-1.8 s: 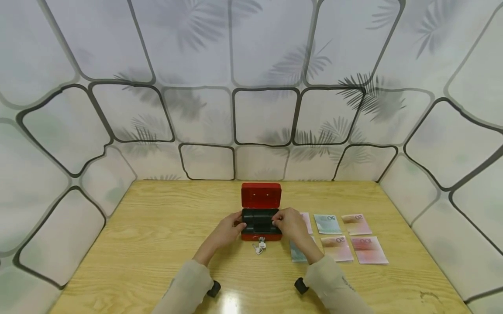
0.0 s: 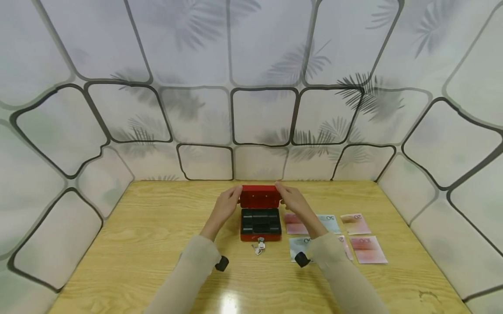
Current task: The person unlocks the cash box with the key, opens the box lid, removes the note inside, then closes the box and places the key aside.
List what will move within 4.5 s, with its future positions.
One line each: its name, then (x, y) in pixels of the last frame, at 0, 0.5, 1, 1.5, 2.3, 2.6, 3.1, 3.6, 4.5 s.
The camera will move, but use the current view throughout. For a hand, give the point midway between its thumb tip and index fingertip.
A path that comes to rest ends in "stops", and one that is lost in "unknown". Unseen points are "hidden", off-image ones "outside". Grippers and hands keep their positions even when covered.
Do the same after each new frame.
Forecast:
left hand: (243, 185) (243, 194) (244, 203) (245, 211) (245, 220) stops
right hand: (276, 188) (275, 195) (274, 204) (274, 213) (274, 220) (274, 221) (274, 223) (274, 224) (269, 243)

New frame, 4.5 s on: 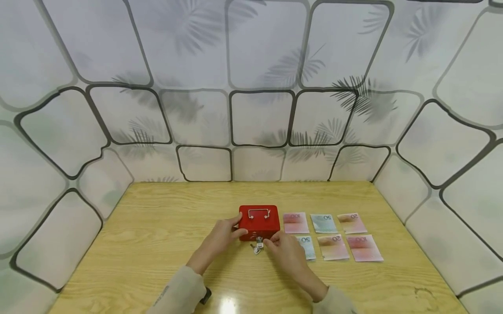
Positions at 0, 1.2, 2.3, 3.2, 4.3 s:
right hand: (267, 242) (258, 249) (261, 250) stops

